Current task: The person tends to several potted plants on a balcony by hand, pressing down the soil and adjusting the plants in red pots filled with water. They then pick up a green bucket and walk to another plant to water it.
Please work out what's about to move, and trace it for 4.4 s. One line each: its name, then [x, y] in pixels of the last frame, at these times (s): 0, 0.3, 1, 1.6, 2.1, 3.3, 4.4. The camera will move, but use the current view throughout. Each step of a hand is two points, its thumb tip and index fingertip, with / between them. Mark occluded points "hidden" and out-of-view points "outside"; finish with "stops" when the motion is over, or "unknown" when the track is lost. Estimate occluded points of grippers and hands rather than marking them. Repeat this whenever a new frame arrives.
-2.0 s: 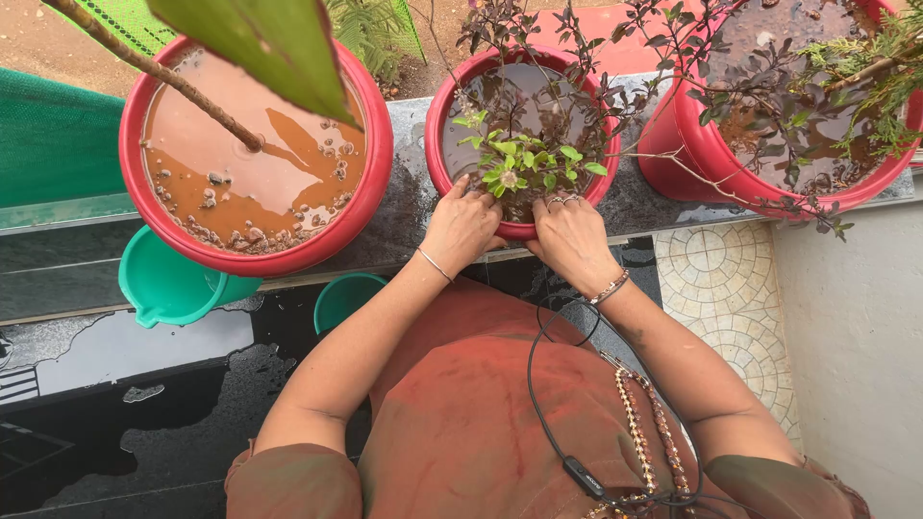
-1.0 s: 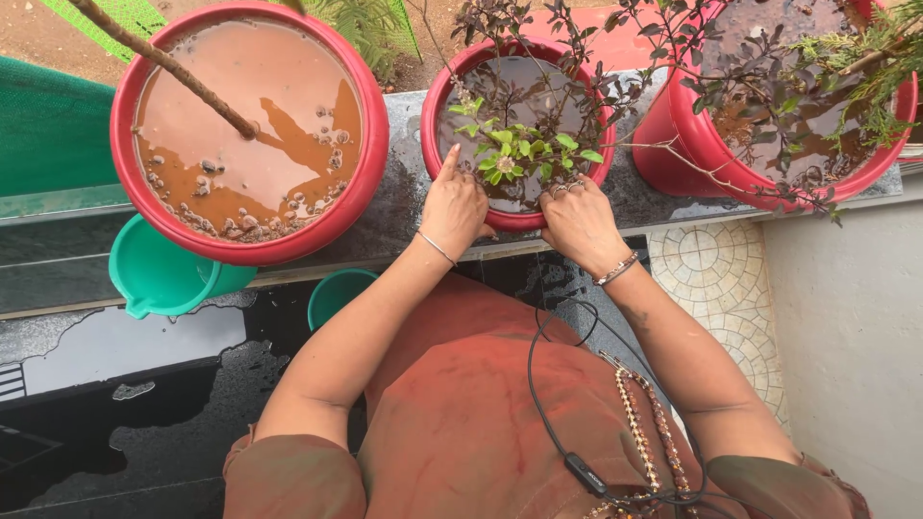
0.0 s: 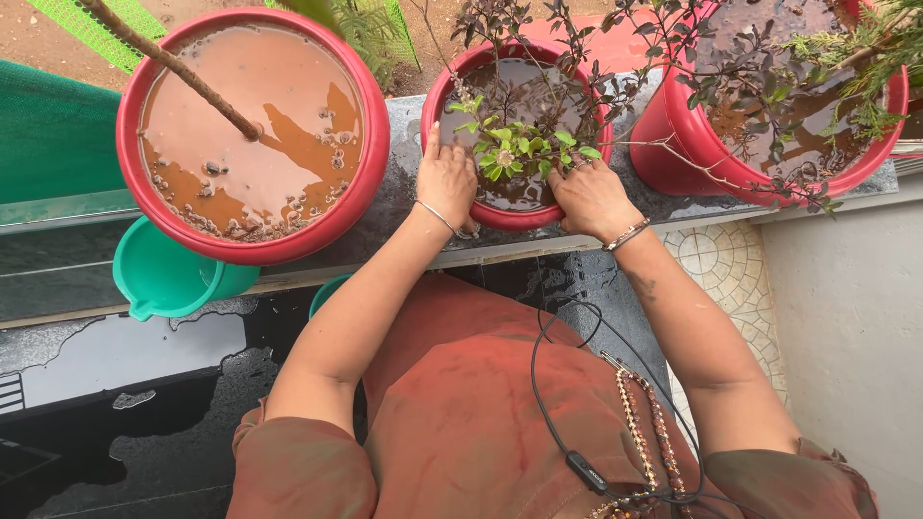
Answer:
left hand: [467, 234]/[460, 154] [509, 208]/[468, 130] [501, 208]/[477, 129] [502, 206]/[486, 135] [504, 210]/[485, 139] [511, 189]/[496, 124] [523, 207]/[499, 161]
right hand: [572, 214]/[558, 173] [542, 197]/[551, 189] [544, 181]/[560, 115] [538, 177]/[531, 135] [532, 179]/[526, 120] [534, 191]/[552, 126] [516, 239]/[532, 201]

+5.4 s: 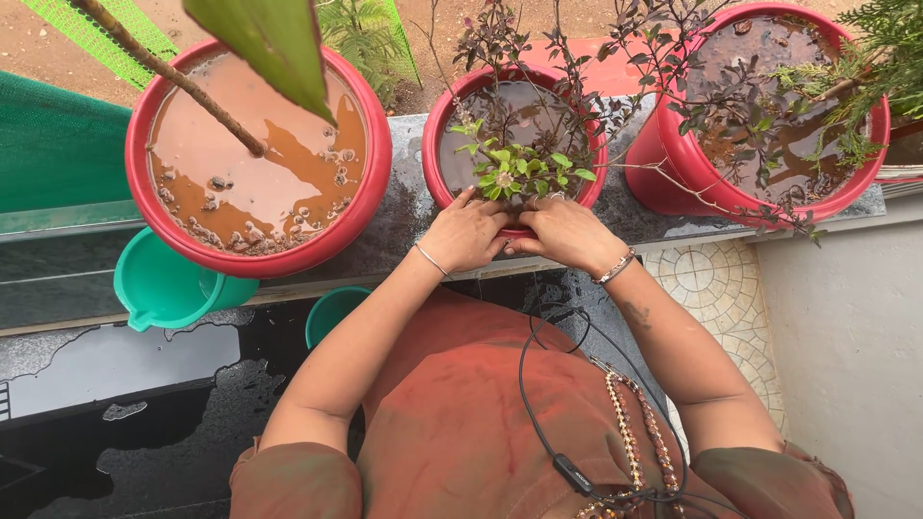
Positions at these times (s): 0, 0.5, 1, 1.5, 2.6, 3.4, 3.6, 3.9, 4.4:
left hand: [501, 241]/[502, 223] [502, 246]/[496, 232] [502, 231]/[500, 228] [504, 235]/[499, 239] [510, 237]/[506, 236] [502, 231]/[499, 233] [498, 231]/[494, 233] [499, 229]/[495, 231] [508, 258]/[514, 219]
right hand: [509, 252]/[521, 224] [522, 251]/[527, 231] [525, 250]/[532, 235] [526, 245]/[526, 221] [526, 245]/[537, 233] [525, 248]/[532, 228] [529, 244]/[543, 228] [535, 241]/[532, 227] [547, 216]/[532, 210]

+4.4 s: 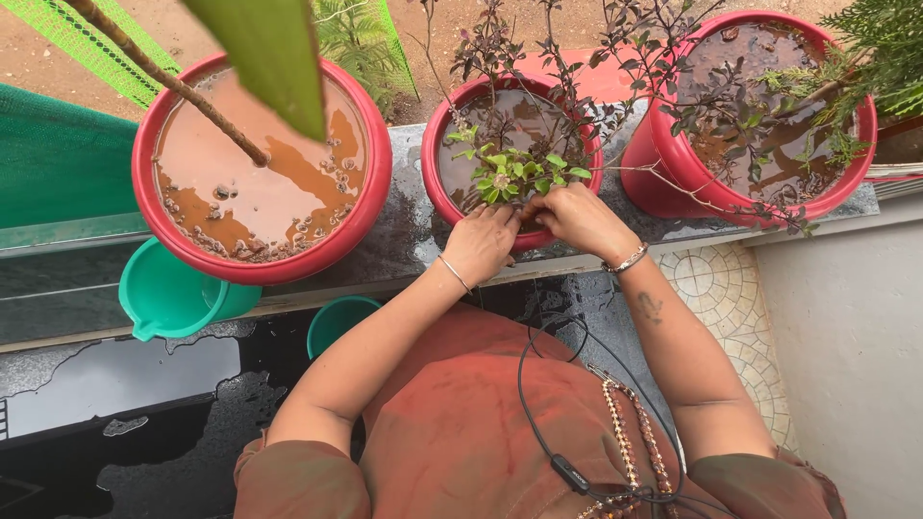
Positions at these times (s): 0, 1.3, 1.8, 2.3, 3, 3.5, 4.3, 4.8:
left hand: [507, 263]/[512, 225] [523, 261]/[508, 225] [525, 257]/[504, 228] [521, 260]/[501, 232] [528, 258]/[499, 231] [519, 255]/[494, 231] stops
right hand: [544, 220]/[529, 215] [593, 212]/[575, 202] [533, 220]/[530, 216] [524, 228]/[539, 234] [520, 253]/[534, 238] [523, 258]/[530, 209] [518, 260]/[521, 214] [515, 263]/[523, 224]

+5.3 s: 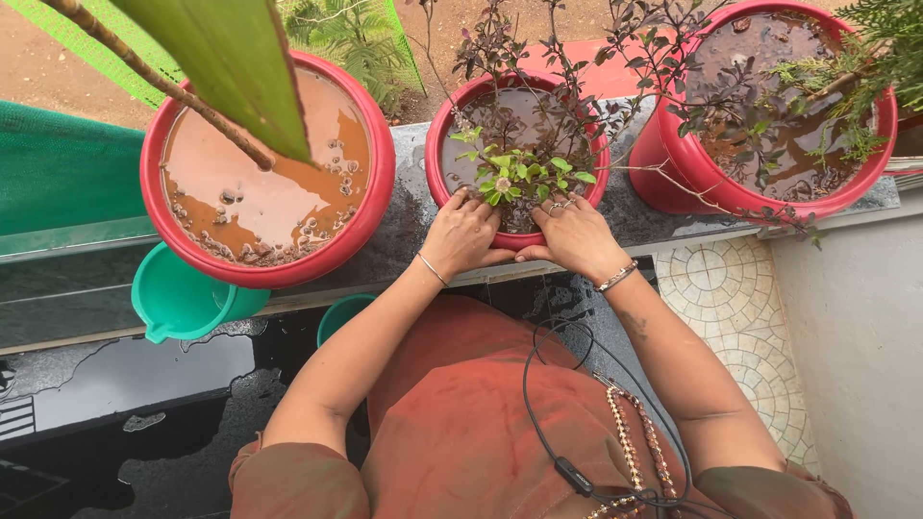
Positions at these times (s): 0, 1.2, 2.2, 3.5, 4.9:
left hand: [512, 255]/[490, 213] [547, 238]/[550, 234] [772, 184]/[769, 139] [781, 182]/[772, 162] [807, 163]/[799, 143]
right hand: [518, 263]/[541, 214] [565, 243]/[568, 220] [828, 192]/[821, 179] outside outside

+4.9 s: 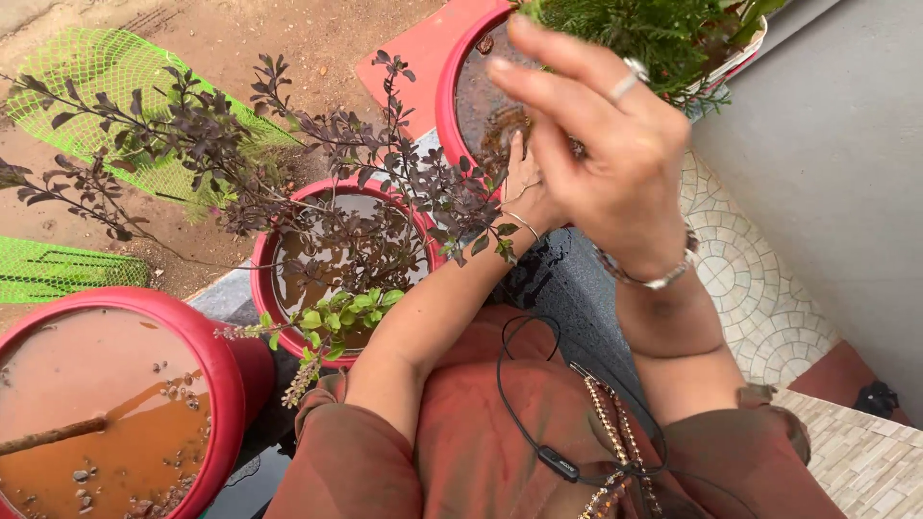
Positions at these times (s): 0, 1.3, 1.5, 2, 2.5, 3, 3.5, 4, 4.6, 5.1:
left hand: [598, 167]/[586, 144] [598, 184]/[583, 148] [598, 183]/[587, 149] [594, 184]/[584, 157] [576, 166]/[541, 104] [570, 182]/[556, 142] [567, 181]/[559, 149] [568, 177]/[558, 153] [587, 145]/[568, 106] [563, 155]/[531, 94]
right hand: [544, 104]/[512, 70] [515, 44]/[515, 40] [513, 23]/[512, 22] [518, 70]/[516, 70] [663, 136]/[650, 116] [602, 158]/[606, 158] [608, 112]/[613, 95] [688, 113]/[694, 102] [633, 178]/[620, 165] [560, 169]/[566, 147]

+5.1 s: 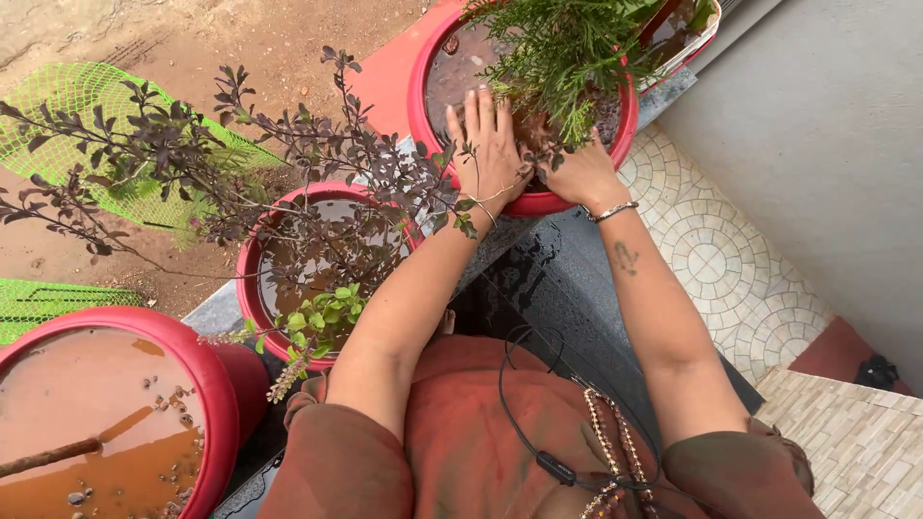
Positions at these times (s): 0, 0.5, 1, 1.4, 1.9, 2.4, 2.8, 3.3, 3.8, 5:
left hand: [534, 143]/[497, 87] [501, 129]/[481, 92] [498, 126]/[489, 103] [518, 139]/[480, 80] [523, 157]/[510, 108] [503, 116]/[494, 100] [472, 107]/[489, 108] [512, 134]/[483, 85] [519, 123]/[495, 69] [513, 123]/[493, 114]
right hand: [534, 158]/[537, 136] [603, 90]/[606, 84] [618, 94]/[621, 88] [528, 152]/[554, 110] [535, 154]/[549, 127] [506, 165]/[503, 133] [491, 172]/[486, 158] [527, 166]/[523, 152] [531, 158]/[549, 114] [584, 146]/[572, 131]

